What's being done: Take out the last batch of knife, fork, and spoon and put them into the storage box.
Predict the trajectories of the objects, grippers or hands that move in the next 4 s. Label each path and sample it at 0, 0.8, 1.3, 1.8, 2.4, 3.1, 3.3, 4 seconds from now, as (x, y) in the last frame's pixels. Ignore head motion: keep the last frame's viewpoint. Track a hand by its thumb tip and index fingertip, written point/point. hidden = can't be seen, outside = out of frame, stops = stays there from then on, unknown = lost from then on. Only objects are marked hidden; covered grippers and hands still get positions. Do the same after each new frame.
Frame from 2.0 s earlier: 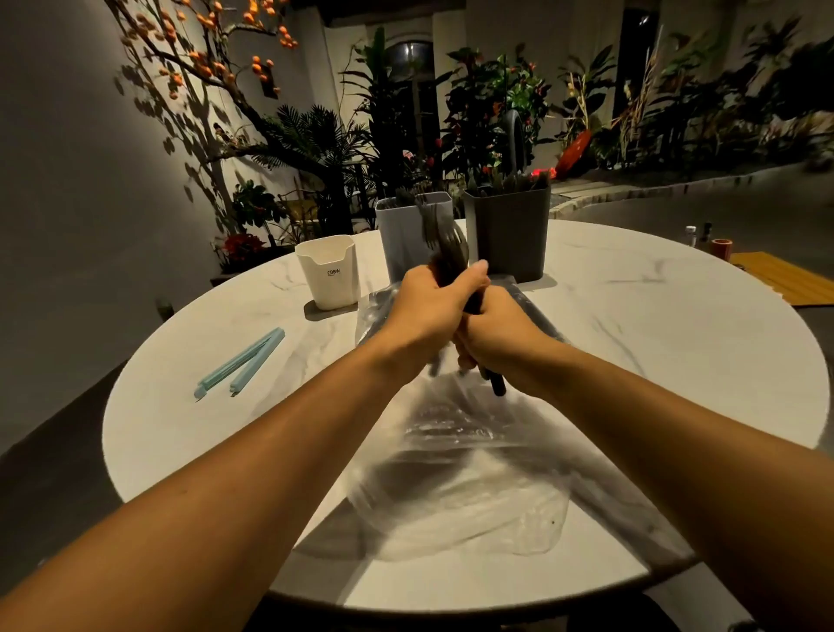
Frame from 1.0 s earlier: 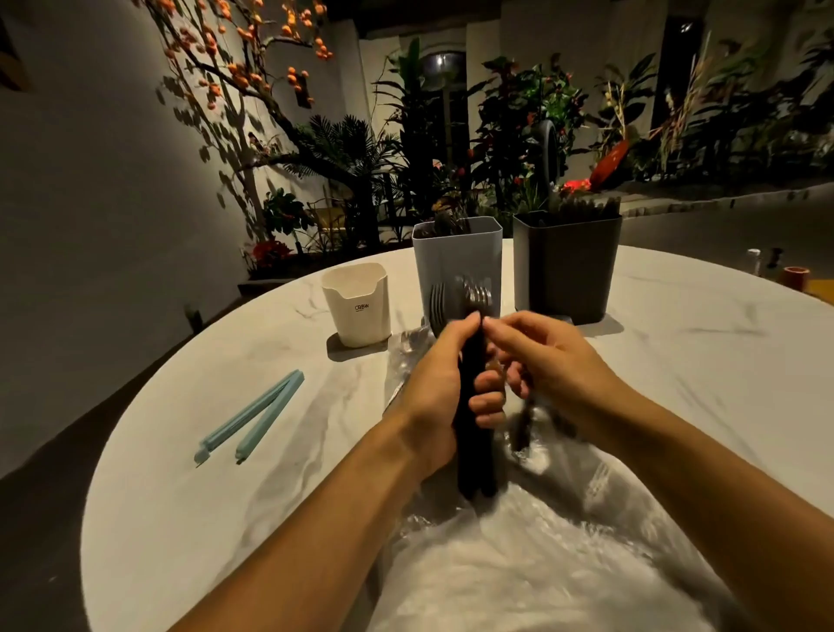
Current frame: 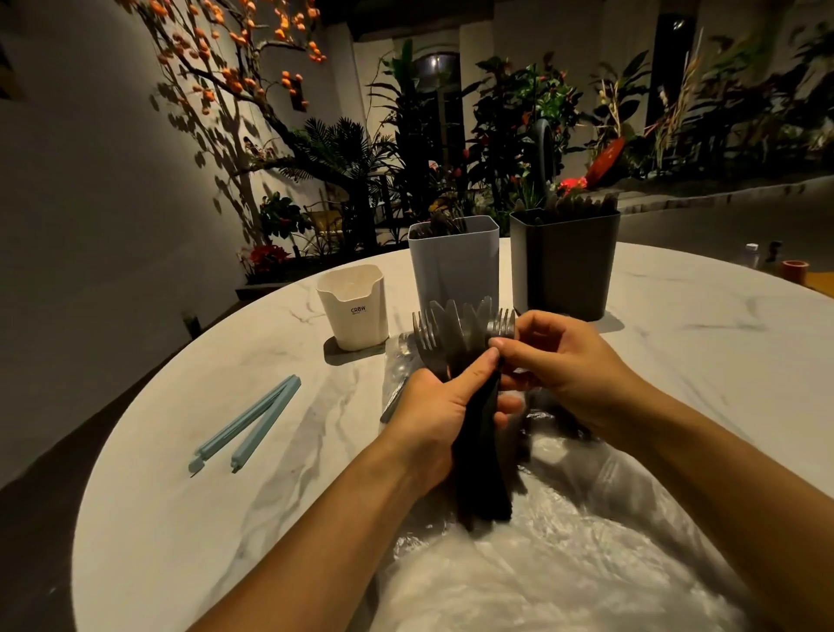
bunch of black plastic forks: (476, 407) (488, 418) (467, 410) (455, 404) (472, 398) (499, 288) (520, 263) (535, 93)
bunch of black plastic knives: (477, 404) (487, 399) (494, 396) (488, 382) (496, 381) (538, 279) (559, 243) (582, 98)
left hand: (494, 351)/(513, 367) (504, 341)/(541, 381) (495, 352)/(524, 368) (489, 350)/(506, 357) (496, 341)/(522, 367) (528, 246)/(551, 270) (544, 218)/(567, 239) (561, 83)/(576, 106)
right hand: (494, 343)/(497, 350) (496, 345)/(475, 348) (508, 338)/(489, 336) (521, 341)/(496, 333) (505, 326)/(495, 331) (522, 234)/(513, 239) (548, 197)/(540, 203) (568, 65)/(567, 62)

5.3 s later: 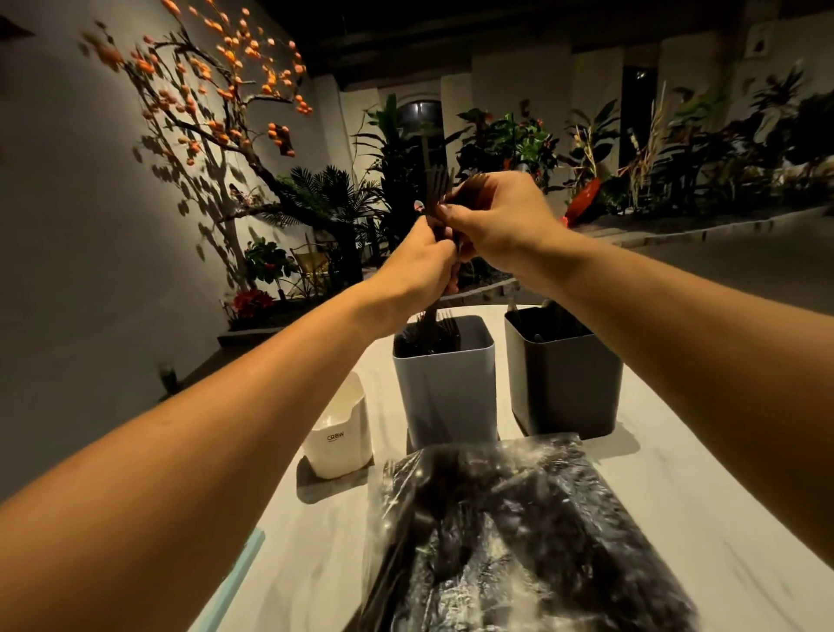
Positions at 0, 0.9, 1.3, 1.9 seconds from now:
bunch of black plastic forks: (435, 254) (459, 312) (453, 335) hidden
left hand: (444, 252)/(458, 234) (456, 302)/(454, 285) (412, 311)/(444, 282) (476, 537)/(485, 499)
right hand: (439, 211)/(437, 214) (458, 275)/(450, 269) (473, 284)/(458, 281) (480, 428)/(485, 446)

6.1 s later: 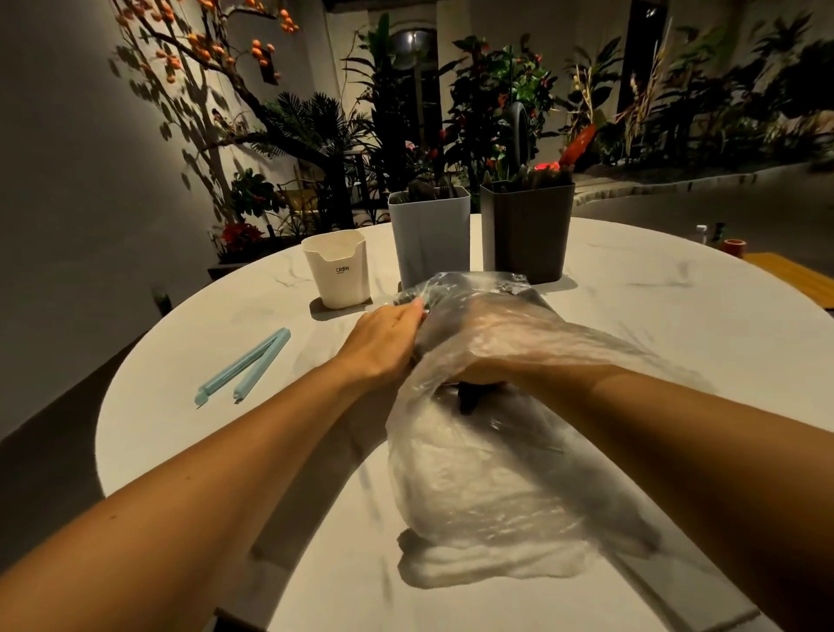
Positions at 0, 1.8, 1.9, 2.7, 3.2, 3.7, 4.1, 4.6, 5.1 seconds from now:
clear plastic bag: (489, 417) (506, 414) (507, 416) (501, 418) (501, 380) (523, 390) (509, 399) (519, 393) (512, 400)
bunch of mixed black plastic cutlery: hidden hidden hidden hidden (491, 339) (559, 368) (578, 379) (639, 411) (810, 265)
handful of black plastic forks: hidden hidden (552, 421) (555, 408) (558, 398) (647, 443) (724, 473) outside outside
left hand: (413, 300)/(422, 315) (487, 332)/(488, 307) (503, 344)/(496, 323) (456, 308)/(459, 309) (418, 286)/(424, 288) (527, 341)/(531, 363) (461, 355)/(493, 345) (431, 377)/(475, 312) (337, 188)/(367, 215)

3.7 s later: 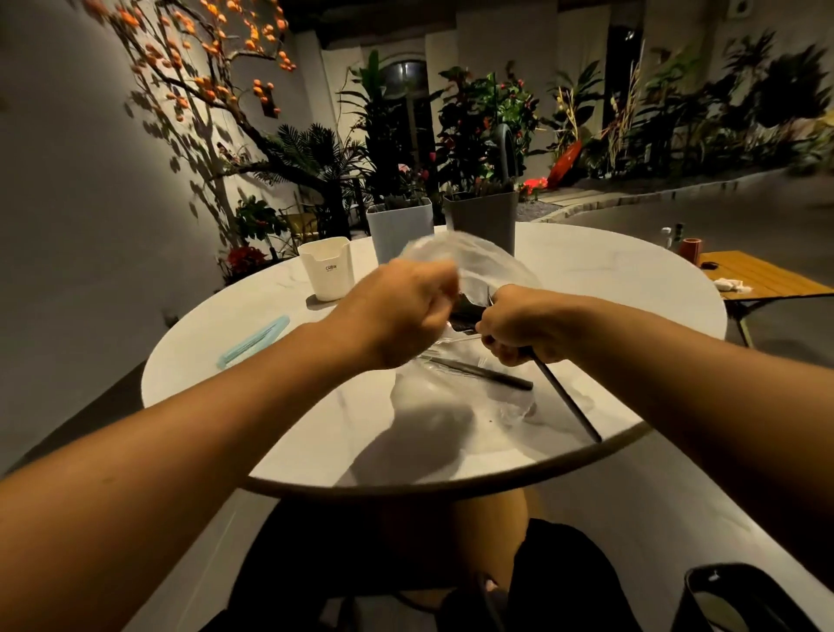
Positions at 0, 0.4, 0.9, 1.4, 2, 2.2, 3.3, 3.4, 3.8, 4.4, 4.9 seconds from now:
bunch of mixed black plastic cutlery: (480, 317) (486, 319) (502, 320) (504, 207) (438, 204) (414, 200) (395, 265) (396, 267) (388, 283) (378, 265) (376, 279)
handful of black plastic forks: (541, 365) (583, 375) (655, 357) (716, 296) (537, 275) (487, 270) (442, 243) (428, 249) (422, 273) (418, 286) (418, 285)
small clear plastic spoon: hidden hidden hidden (537, 177) (448, 181) (423, 177) (430, 166) (421, 182) (425, 211) (394, 239) (393, 278)
left hand: (440, 287)/(446, 304) (403, 304)/(424, 296) (381, 318)/(411, 274) (309, 191)/(332, 209) (397, 181)/(425, 244) (407, 166)/(421, 202) (415, 237)/(415, 251) (415, 248)/(416, 263) (398, 247)/(413, 272) (405, 235)/(403, 255) (393, 248)/(401, 271)
right hand: (489, 326)/(476, 333) (506, 342)/(497, 344) (532, 335)/(520, 341) (563, 237)/(550, 249) (447, 223)/(445, 228) (419, 216)/(418, 222) (434, 172)/(411, 203) (419, 192)/(398, 217) (401, 242)/(396, 250) (395, 245)/(391, 276) (404, 253)/(404, 286)

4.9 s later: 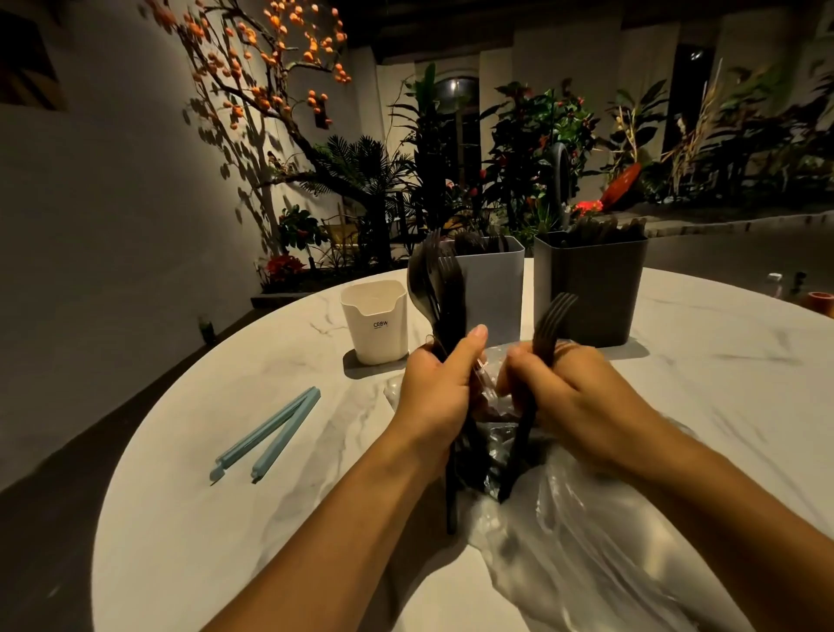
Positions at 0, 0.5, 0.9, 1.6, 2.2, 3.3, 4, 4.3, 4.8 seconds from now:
bunch of mixed black plastic cutlery: (455, 371) (475, 384) (489, 398) (510, 399) (481, 398) (489, 394) (489, 398) (478, 402) (469, 397)
handful of black plastic forks: (529, 397) (571, 352) (579, 348) (610, 338) (642, 331) (591, 363) (586, 374) (592, 361) (619, 328)
left hand: (487, 328)/(493, 360) (531, 356)/(507, 386) (543, 371)/(527, 387) (556, 372)/(533, 401) (516, 342)/(510, 387) (532, 371)/(521, 383) (536, 376)/(522, 356) (524, 367)/(519, 390) (499, 352)/(498, 374)
right hand: (510, 343)/(502, 393) (581, 274)/(507, 314) (527, 303)/(518, 303) (577, 290)/(564, 290) (673, 271)/(650, 266) (527, 310)/(534, 301) (532, 311)/(528, 320) (556, 296)/(543, 311) (616, 263)/(592, 274)

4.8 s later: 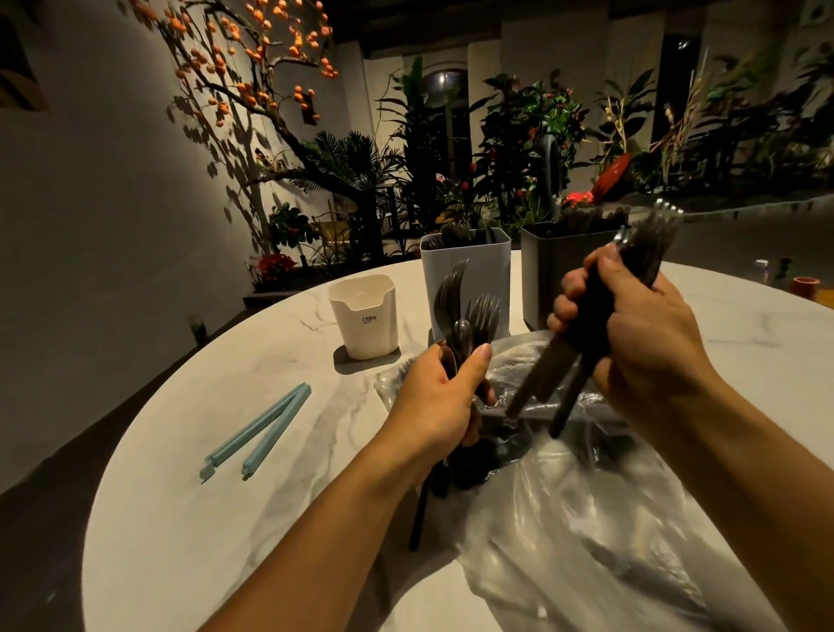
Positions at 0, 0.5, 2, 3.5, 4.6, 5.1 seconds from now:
bunch of mixed black plastic cutlery: (456, 388) (460, 387) (461, 401) stops
handful of black plastic forks: (601, 315) (557, 373) (577, 362) (584, 358) (548, 354) (551, 345)
left hand: (485, 343)/(484, 364) (489, 332)/(489, 365) (488, 344)/(517, 365) (497, 349)/(502, 357) (497, 343)/(511, 359) (505, 347)/(541, 355)
right hand: (597, 251)/(573, 263) (500, 315)/(490, 327) (522, 305)/(526, 305) (530, 306)/(525, 294) (495, 299)/(494, 314) (539, 283)/(521, 304)

